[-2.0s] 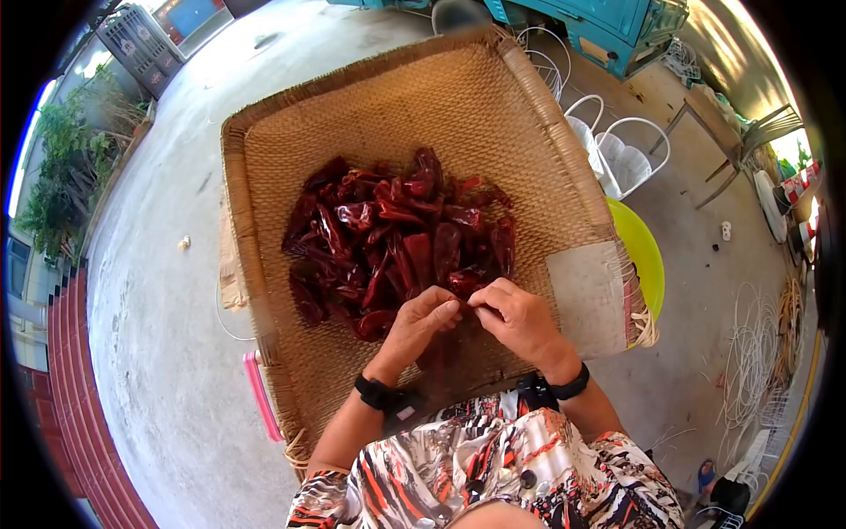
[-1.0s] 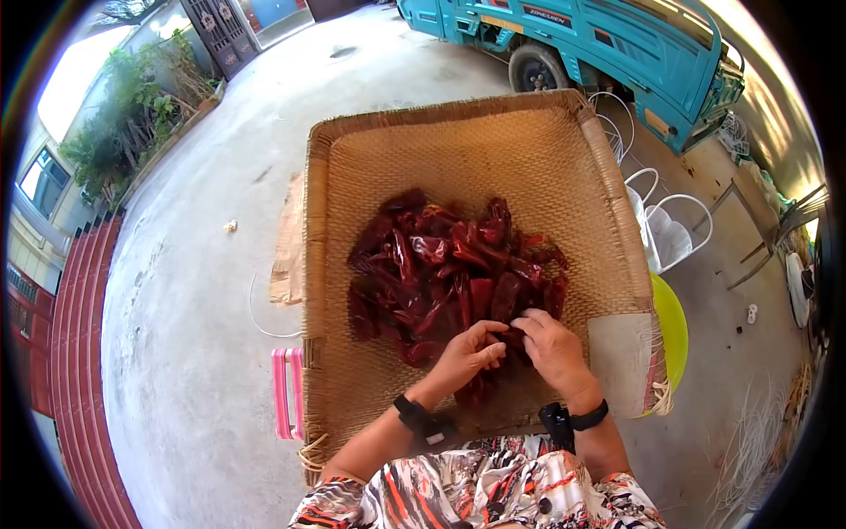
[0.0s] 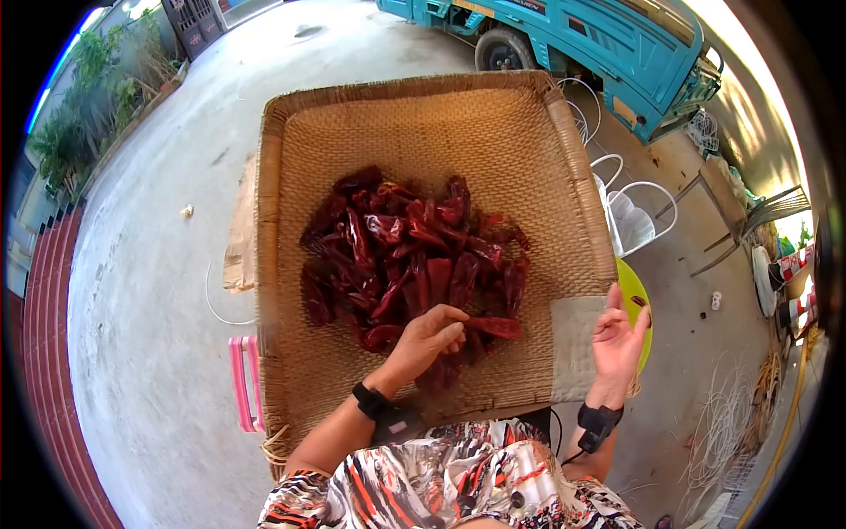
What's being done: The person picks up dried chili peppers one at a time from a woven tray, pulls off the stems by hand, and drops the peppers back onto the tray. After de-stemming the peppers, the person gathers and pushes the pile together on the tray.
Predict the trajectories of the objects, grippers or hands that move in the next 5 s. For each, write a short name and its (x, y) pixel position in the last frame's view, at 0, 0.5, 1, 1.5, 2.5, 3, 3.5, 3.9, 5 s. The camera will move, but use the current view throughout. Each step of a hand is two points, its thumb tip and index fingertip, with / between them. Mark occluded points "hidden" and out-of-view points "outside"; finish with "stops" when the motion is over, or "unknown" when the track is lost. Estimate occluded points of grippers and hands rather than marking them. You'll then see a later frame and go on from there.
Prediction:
dried red chili pepper: (516, 283) (512, 284) (479, 324) (476, 328) hidden hidden hidden hidden hidden
crumpled dried red chili pepper: (494, 227) (494, 227) (494, 227) (494, 227) (497, 236) (511, 293) (472, 316) (505, 294) (645, 286)
left hand: (460, 325)/(466, 319) (459, 324)/(464, 316) (462, 324)/(459, 301) (456, 324)/(462, 317) (457, 322)/(463, 310) (457, 322)/(464, 310) (456, 325)/(464, 316) stops
right hand: (640, 302)/(626, 288) (513, 302)/(527, 295) (489, 339)/(494, 323) (488, 336)/(492, 325) (515, 265)/(507, 230) (513, 298)/(512, 288) (484, 330)/(483, 320) (502, 307)/(505, 302) (647, 298)/(659, 285)

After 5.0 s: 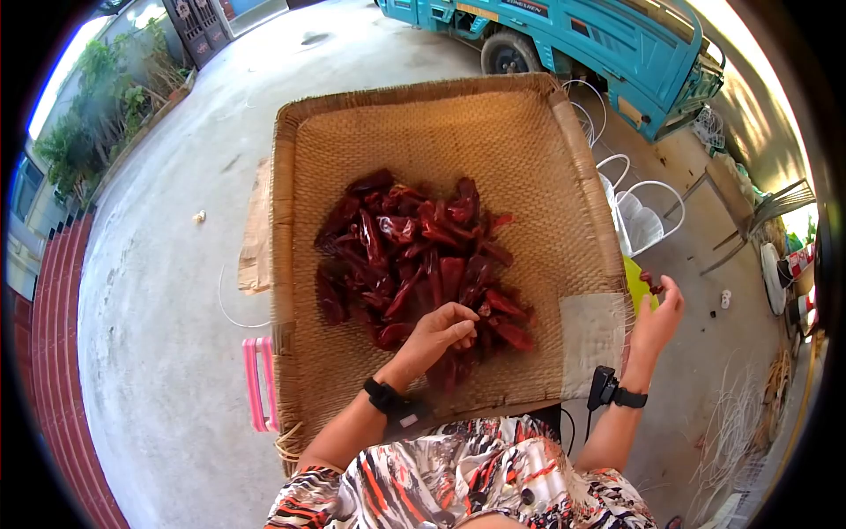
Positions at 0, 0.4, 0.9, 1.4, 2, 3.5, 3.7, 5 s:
dried red chili pepper: (477, 278) (477, 278) (515, 280) (496, 322) (619, 279) hidden hidden hidden
dried red chili pepper: hidden hidden hidden hidden hidden (622, 281) (643, 290) hidden
right hand: (654, 293)/(666, 280) (510, 269)/(510, 249) (515, 291)/(515, 269) (505, 315)/(505, 305) (626, 290)/(630, 281) (628, 287)/(634, 281) (647, 293)/(655, 285) (518, 317)/(516, 304)

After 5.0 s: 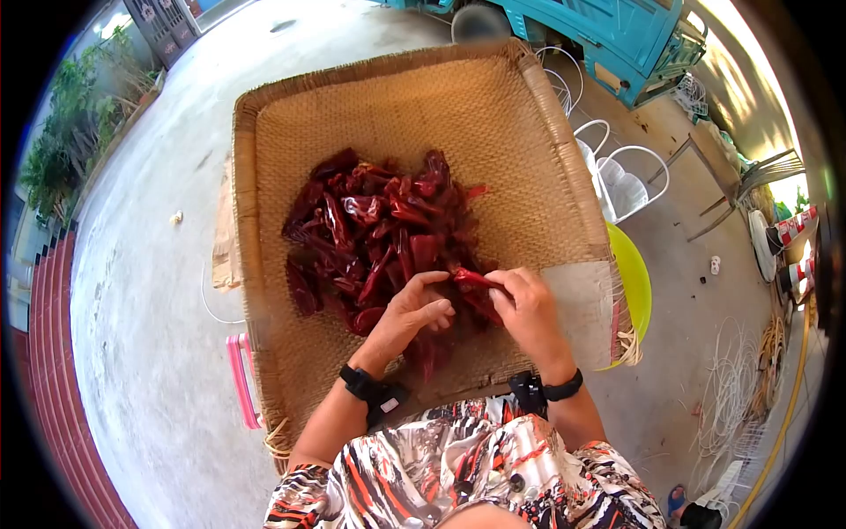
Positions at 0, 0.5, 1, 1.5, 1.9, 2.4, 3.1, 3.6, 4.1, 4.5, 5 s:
slender dried red chili pepper: (477, 280) (460, 305) (643, 267) hidden hidden hidden hidden hidden hidden hidden hidden
bright red dried chili pepper: (485, 307) (485, 307) (485, 307) (488, 302) (484, 299) (560, 263) hidden hidden hidden hidden hidden
dark wide dried chili pepper: hidden hidden hidden hidden hidden (481, 306) (478, 309) (472, 310) (495, 292) (642, 258) hidden
left hand: (444, 297)/(450, 282) (438, 299)/(450, 301) (440, 296)/(450, 291) (443, 298)/(449, 290) (455, 318)/(458, 316) (447, 304)/(455, 298) (444, 301)/(453, 296) (452, 307)/(458, 298) (446, 303)/(454, 297) (443, 302)/(452, 295) (451, 308)/(455, 297)
right hand: (495, 293)/(492, 280) (478, 310)/(476, 297) (627, 264)/(612, 255) (498, 317)/(502, 298) (479, 307)/(474, 299) (570, 272)/(564, 265) (477, 324)/(483, 292) (478, 318)/(470, 294) (496, 301)/(492, 281) (643, 266)/(651, 251) (467, 313)/(472, 287)

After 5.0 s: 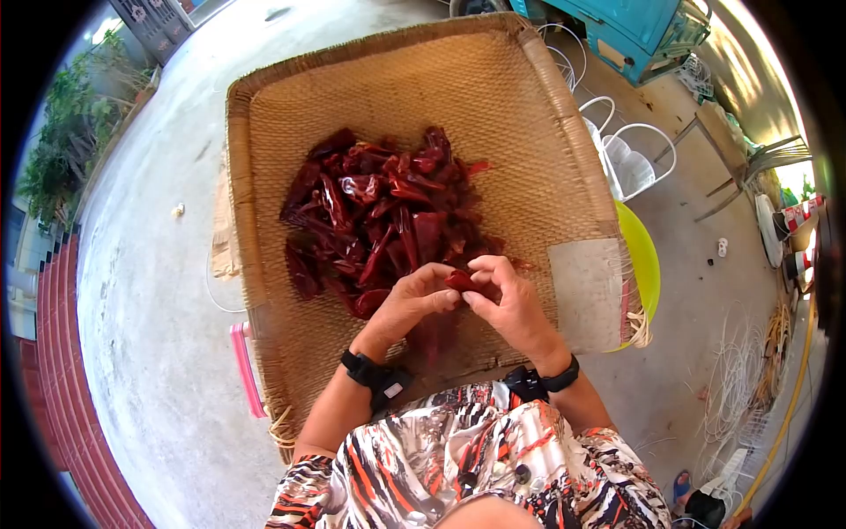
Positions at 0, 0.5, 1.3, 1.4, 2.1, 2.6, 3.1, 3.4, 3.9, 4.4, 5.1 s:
thin dried chili piece: (521, 264) (521, 264) (521, 264) (521, 267) (508, 270) (465, 296) (638, 225) hidden hidden hidden hidden
small dried chili piece: hidden hidden hidden hidden hidden (489, 244) (489, 244) (489, 244) (483, 254) (461, 287) (583, 228)
right hand: (470, 294)/(476, 266) (469, 303)/(469, 285) (555, 259)/(556, 248) (521, 273)/(526, 256) (501, 271)/(506, 264) (476, 303)/(475, 293) (635, 245)/(640, 238) (591, 249)/(600, 232) (480, 264)/(483, 246) (468, 293)/(470, 284) (599, 237)/(584, 234)

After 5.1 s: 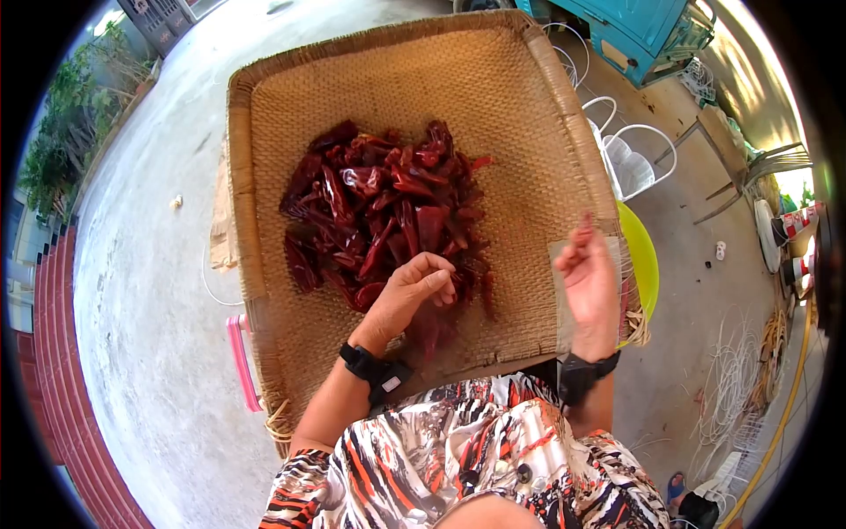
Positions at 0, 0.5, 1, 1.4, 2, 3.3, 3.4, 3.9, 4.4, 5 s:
large dried red chili pepper: hidden hidden hidden hidden hidden (482, 273) (477, 276) (465, 271) (466, 262) (539, 233)
left hand: (444, 271)/(452, 270) (444, 270)/(452, 269) (454, 278)/(459, 279) (446, 271)/(453, 278) (440, 265)/(451, 270) (444, 269)/(450, 265) (447, 271)/(452, 267) (445, 269)/(447, 263) (464, 296)/(461, 293) (448, 274)/(450, 286)
right hand: (601, 235)/(586, 232) (485, 299)/(497, 280) (472, 303)/(475, 287) (488, 285)/(492, 273) (540, 258)/(531, 253) (508, 281)/(513, 273) (500, 282)/(505, 275) (492, 285)/(494, 272) (473, 280)/(481, 255) (550, 254)/(550, 238)

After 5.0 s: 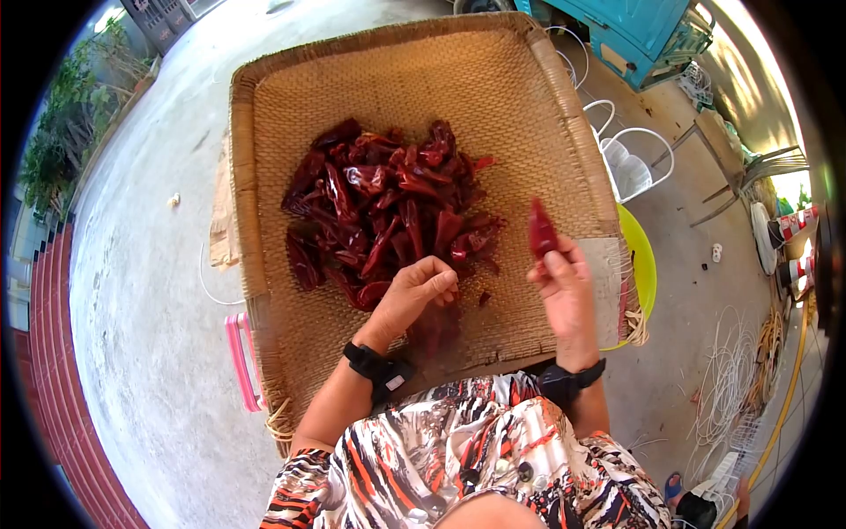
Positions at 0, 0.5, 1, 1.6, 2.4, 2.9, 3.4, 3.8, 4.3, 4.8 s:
small dried red chili pepper: hidden hidden (463, 270) (476, 267) (482, 271) hidden hidden hidden hidden hidden
dried red chili pepper: hidden hidden hidden hidden (449, 232) (449, 232) (447, 259) (453, 267) (453, 283) (637, 225)
left hand: (452, 273)/(453, 284) (453, 271)/(453, 262) (450, 270)/(453, 263) (458, 278)/(462, 273) (463, 285)/(459, 279) (460, 284)/(458, 246) (450, 271)/(439, 253) (449, 272)/(444, 253) (441, 267)/(447, 266) (459, 281)/(463, 257)
right hand: (553, 254)/(553, 238) (629, 246)/(616, 235) (473, 280)/(474, 266) (477, 269)/(471, 267) (498, 267)/(495, 265) (619, 245)/(608, 235) (451, 290)/(458, 270) (458, 284)/(458, 270) (465, 296)/(466, 284) (630, 242)/(619, 236)

